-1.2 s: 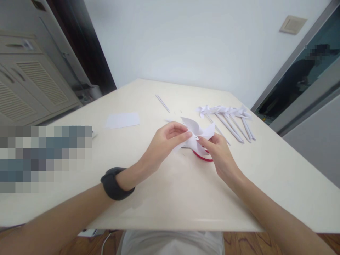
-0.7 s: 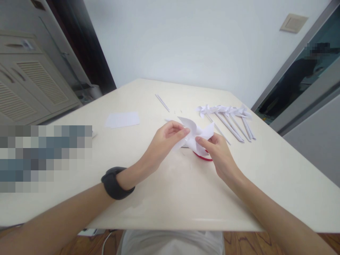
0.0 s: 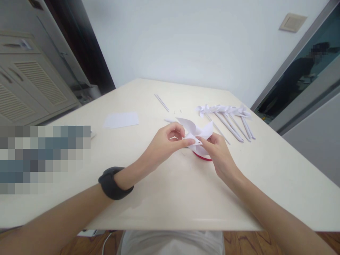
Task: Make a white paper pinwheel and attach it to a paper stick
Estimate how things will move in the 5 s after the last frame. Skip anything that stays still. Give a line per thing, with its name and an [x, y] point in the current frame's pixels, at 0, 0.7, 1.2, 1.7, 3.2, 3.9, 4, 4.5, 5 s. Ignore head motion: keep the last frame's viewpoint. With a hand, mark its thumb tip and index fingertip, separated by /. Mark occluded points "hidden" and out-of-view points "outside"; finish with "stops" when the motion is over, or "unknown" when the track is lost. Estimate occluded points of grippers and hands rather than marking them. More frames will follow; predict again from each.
white paper pinwheel head: [195, 137] [193, 137] [192, 137] [192, 138] [190, 138] [189, 137] [189, 137] [189, 138] [186, 137]
left hand: [193, 143]/[184, 139] [193, 138]/[183, 136] [191, 136]/[184, 133] [192, 140]/[185, 131] [189, 139]/[183, 133] [190, 137]/[179, 132] [190, 137]/[178, 133] [189, 139]/[180, 133] [185, 137]/[177, 133]
right hand: [197, 137]/[195, 140] [196, 138]/[192, 137] [195, 138]/[192, 140] [195, 139]/[192, 141] [193, 140]/[193, 140] [192, 139]/[191, 142] [193, 139]/[191, 142] [193, 140]/[189, 139] [198, 114]/[198, 118]

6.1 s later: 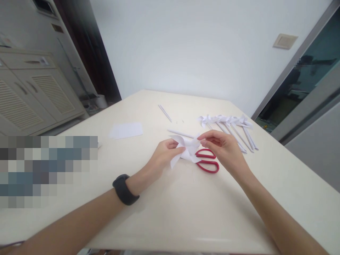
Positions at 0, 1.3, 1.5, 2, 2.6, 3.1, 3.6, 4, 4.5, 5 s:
small metal pin: [198, 139] hidden hidden [191, 144] [186, 143] [191, 148] [188, 150] [188, 150] [189, 150] hidden
right hand: [204, 141]/[199, 140] [193, 153]/[192, 156] [194, 155]/[190, 157] [196, 148]/[194, 145] [197, 148]/[187, 146] [196, 151]/[193, 153] [194, 154]/[191, 155] stops

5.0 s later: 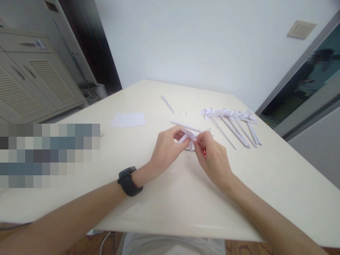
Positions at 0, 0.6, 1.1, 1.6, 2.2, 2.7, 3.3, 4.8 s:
left hand: [187, 141]/[192, 137] [192, 138]/[192, 135] [190, 135]/[190, 129] [193, 137]/[188, 130] [193, 137]/[187, 130] [194, 137]/[186, 130] [193, 138]/[187, 132] [192, 138]/[186, 129]
right hand: [197, 145]/[198, 146] [199, 143]/[200, 144] [204, 142]/[205, 141] [203, 142]/[207, 142] [203, 142]/[206, 143] [203, 143]/[206, 144] [203, 141]/[209, 143] [201, 142]/[208, 143]

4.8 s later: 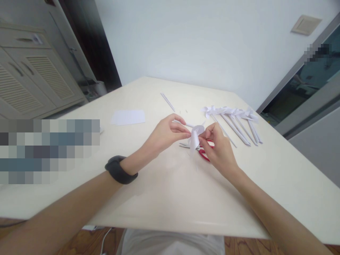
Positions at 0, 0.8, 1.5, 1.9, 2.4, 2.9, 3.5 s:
left hand: [192, 135]/[186, 126] [191, 137]/[187, 129] [191, 136]/[188, 127] [191, 138]/[189, 128] [196, 140]/[194, 130] [196, 137]/[193, 128] [193, 135]/[191, 124]
right hand: [201, 139]/[208, 140] [202, 141]/[207, 142] [201, 140]/[206, 143] [201, 140]/[206, 143] [200, 141]/[205, 144] [200, 140]/[200, 137] [203, 137]/[202, 138]

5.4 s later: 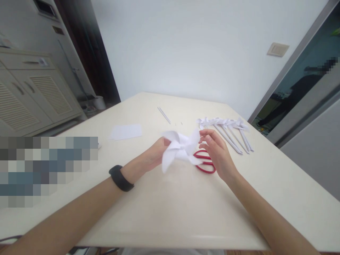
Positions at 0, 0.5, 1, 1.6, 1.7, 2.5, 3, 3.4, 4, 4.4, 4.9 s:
white paper pinwheel head: hidden [183, 150] [182, 151] [182, 153] [184, 155] [182, 152] [182, 155] [183, 153] [186, 149] [187, 149] [204, 139]
right hand: [205, 138]/[201, 135] [202, 143]/[200, 139] [194, 161]/[191, 156] [194, 159]/[192, 159] [203, 148]/[197, 150] [195, 163]/[191, 159] [193, 157]/[193, 161] [194, 155]/[193, 152] [192, 152]/[191, 152] [193, 153]/[193, 155] [209, 137]/[208, 138]

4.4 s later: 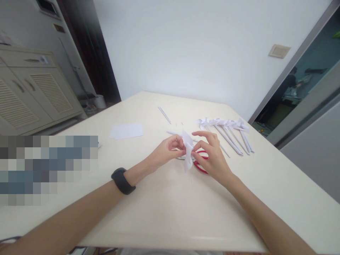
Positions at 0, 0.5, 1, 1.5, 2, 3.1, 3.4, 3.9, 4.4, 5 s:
white paper pinwheel head: [188, 149] [205, 140] [211, 139] [208, 142] [202, 145] [205, 140] stops
rolled white paper stick: [186, 137] [186, 137] [186, 137] [189, 136] [182, 145] [175, 150] stops
left hand: [188, 151]/[183, 148] [173, 140]/[172, 140] [168, 144]/[171, 138] [168, 143]/[172, 137] [175, 139]/[178, 136] [185, 151]/[193, 138] [187, 150]/[193, 137] [189, 151]/[194, 136] [189, 149]/[194, 135] [189, 147]/[193, 134]
right hand: [193, 153]/[193, 156] [210, 138]/[209, 138] [213, 142]/[212, 140] [210, 144]/[209, 141] [203, 150]/[197, 148] [207, 141]/[206, 143] [206, 141]/[206, 143] [208, 139]/[207, 143] [208, 139]/[207, 142] [208, 138]/[210, 143]

